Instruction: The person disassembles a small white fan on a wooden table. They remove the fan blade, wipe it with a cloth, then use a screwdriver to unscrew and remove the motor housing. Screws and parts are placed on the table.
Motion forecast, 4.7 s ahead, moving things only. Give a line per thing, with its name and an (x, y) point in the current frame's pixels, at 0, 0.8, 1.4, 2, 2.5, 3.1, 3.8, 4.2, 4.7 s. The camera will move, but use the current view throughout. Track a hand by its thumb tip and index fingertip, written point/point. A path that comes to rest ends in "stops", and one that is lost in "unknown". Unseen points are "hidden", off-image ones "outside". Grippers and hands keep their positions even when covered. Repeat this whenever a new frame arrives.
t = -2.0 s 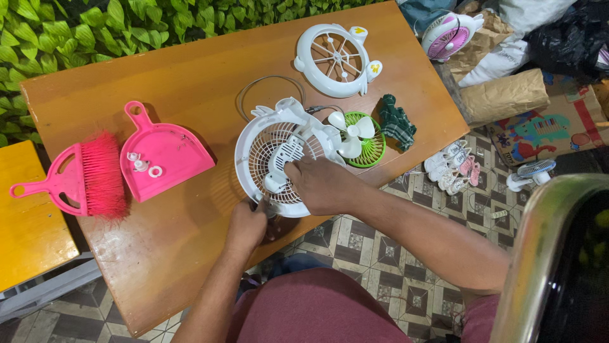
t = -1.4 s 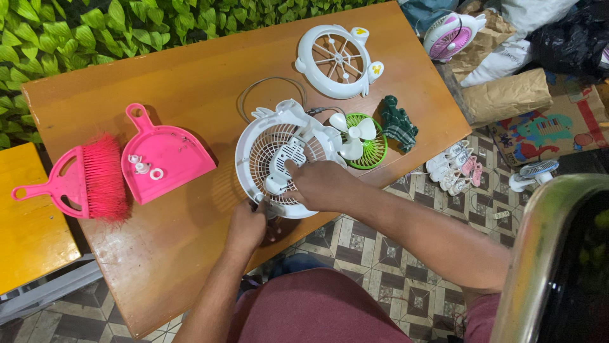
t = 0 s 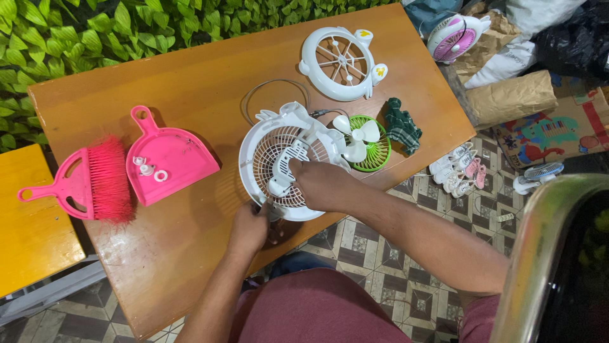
yellow and black screwdriver: hidden hidden (296, 171) (288, 174) (281, 177) hidden hidden hidden hidden
left hand: (271, 198)/(276, 210) (270, 199)/(275, 209) (269, 199)/(275, 211) (269, 201)/(274, 212) (269, 201)/(273, 213) (255, 186)/(248, 174) (277, 172)/(279, 170) stops
right hand: (296, 187)/(300, 174) (293, 186)/(301, 176) (296, 171)/(299, 166) (287, 176)/(301, 175) (286, 180)/(293, 171) (291, 179)/(288, 164) (289, 171)/(286, 163) (289, 170)/(290, 161) (279, 168)/(291, 156)

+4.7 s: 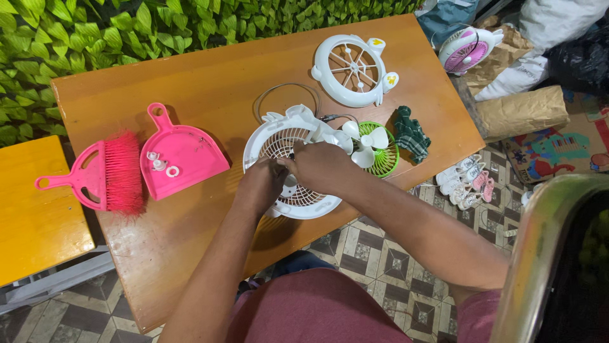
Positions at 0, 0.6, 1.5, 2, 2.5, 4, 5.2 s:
left hand: (284, 173)/(287, 171) (241, 199)/(249, 206) (245, 201)/(257, 214) (246, 205)/(256, 220) (248, 207)/(257, 220) (262, 185)/(250, 148) (278, 192)/(271, 187)
right hand: (288, 168)/(300, 158) (302, 176)/(291, 158) (292, 179)/(297, 171) (284, 178)/(293, 160) (289, 180)/(287, 163) (295, 176)/(289, 161) (294, 179)/(287, 157)

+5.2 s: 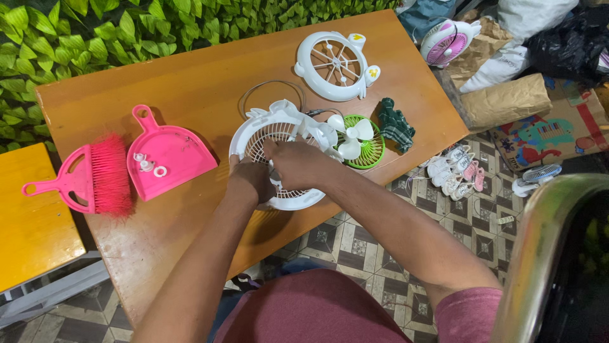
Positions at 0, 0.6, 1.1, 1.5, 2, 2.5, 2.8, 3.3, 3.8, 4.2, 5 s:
yellow and black screwdriver: hidden hidden (277, 166) (338, 138) (330, 139) (314, 135) (312, 139) (311, 141) (312, 141) (309, 137) (308, 137)
left hand: (269, 191)/(261, 186) (271, 184)/(264, 181) (271, 195)/(264, 180) (285, 184)/(274, 174) (279, 163)/(273, 145) (280, 166)/(272, 148) (277, 166)/(268, 146) stops
right hand: (282, 176)/(275, 155) (274, 177)/(274, 156) (280, 172)/(275, 160) (336, 136)/(339, 134) (327, 141)/(331, 134) (315, 139)/(316, 129) (312, 144)/(312, 132) (310, 148)/(310, 136) (310, 147)/(310, 135) (306, 142)/(308, 131) (309, 141)/(311, 134)

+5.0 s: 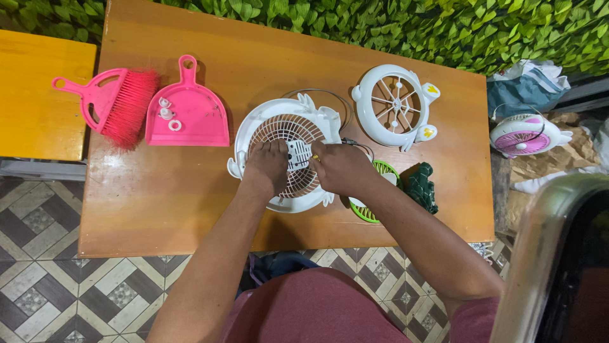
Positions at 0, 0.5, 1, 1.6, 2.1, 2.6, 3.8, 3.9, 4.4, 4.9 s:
yellow and black screwdriver: (315, 158) (324, 175) (329, 184) (318, 176) hidden hidden hidden hidden hidden hidden
left hand: (279, 169)/(278, 143) (279, 170)/(279, 143) (280, 170)/(281, 142) (281, 174)/(281, 144) (278, 168)/(279, 144) (278, 167)/(276, 140) (236, 162)/(232, 169) stops
right hand: (313, 163)/(319, 156) (321, 180)/(331, 175) (325, 189)/(333, 185) (313, 179)/(327, 177) (311, 168)/(307, 159) (323, 165)/(310, 149) (301, 162)/(315, 155) (304, 165)/(314, 160) (298, 165)/(318, 165) (304, 165)/(313, 156)

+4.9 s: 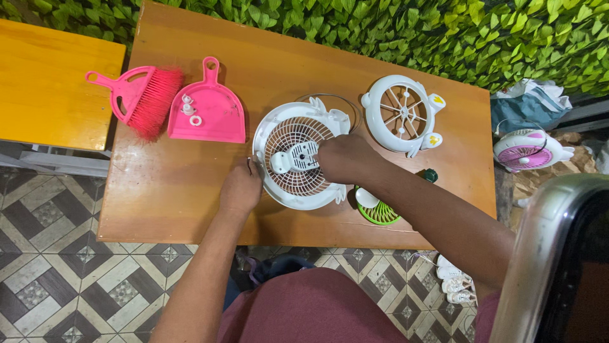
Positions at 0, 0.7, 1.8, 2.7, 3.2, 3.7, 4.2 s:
yellow and black screwdriver: hidden hidden hidden (339, 149) (332, 137) (328, 144) (328, 146)
left hand: (254, 158)/(251, 166) (255, 159)/(252, 167) (254, 158)/(247, 167) (297, 169)/(291, 143) (294, 165)/(292, 145) stops
right hand: (318, 162)/(327, 154) (320, 158)/(330, 143) (320, 157)/(330, 150) (333, 153)/(335, 147) (326, 141)/(330, 134) (324, 147)/(328, 139) (324, 152)/(326, 143)

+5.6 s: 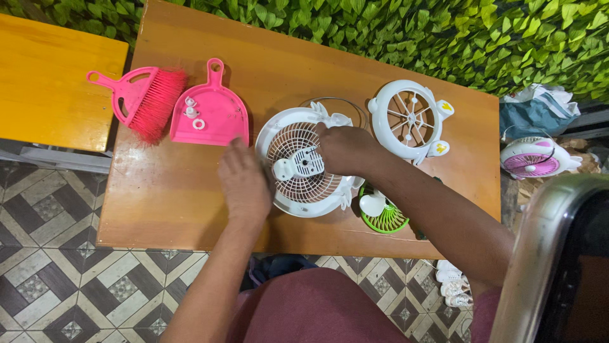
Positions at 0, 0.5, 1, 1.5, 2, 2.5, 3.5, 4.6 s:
yellow and black screwdriver: hidden (324, 140) hidden hidden hidden hidden hidden (382, 131)
left hand: (273, 168)/(247, 143) (264, 161)/(250, 173) (177, 189)/(185, 201) (241, 205)/(226, 199) (244, 210)/(229, 199) (243, 211)/(229, 199) (306, 178)/(294, 144) (309, 179)/(297, 141)
right hand: (322, 155)/(328, 132) (323, 154)/(325, 129) (322, 159)/(327, 133) (321, 147)/(333, 133) (328, 155)/(336, 140) (317, 143)/(334, 132) (318, 137)/(332, 129) (376, 126)/(374, 124)

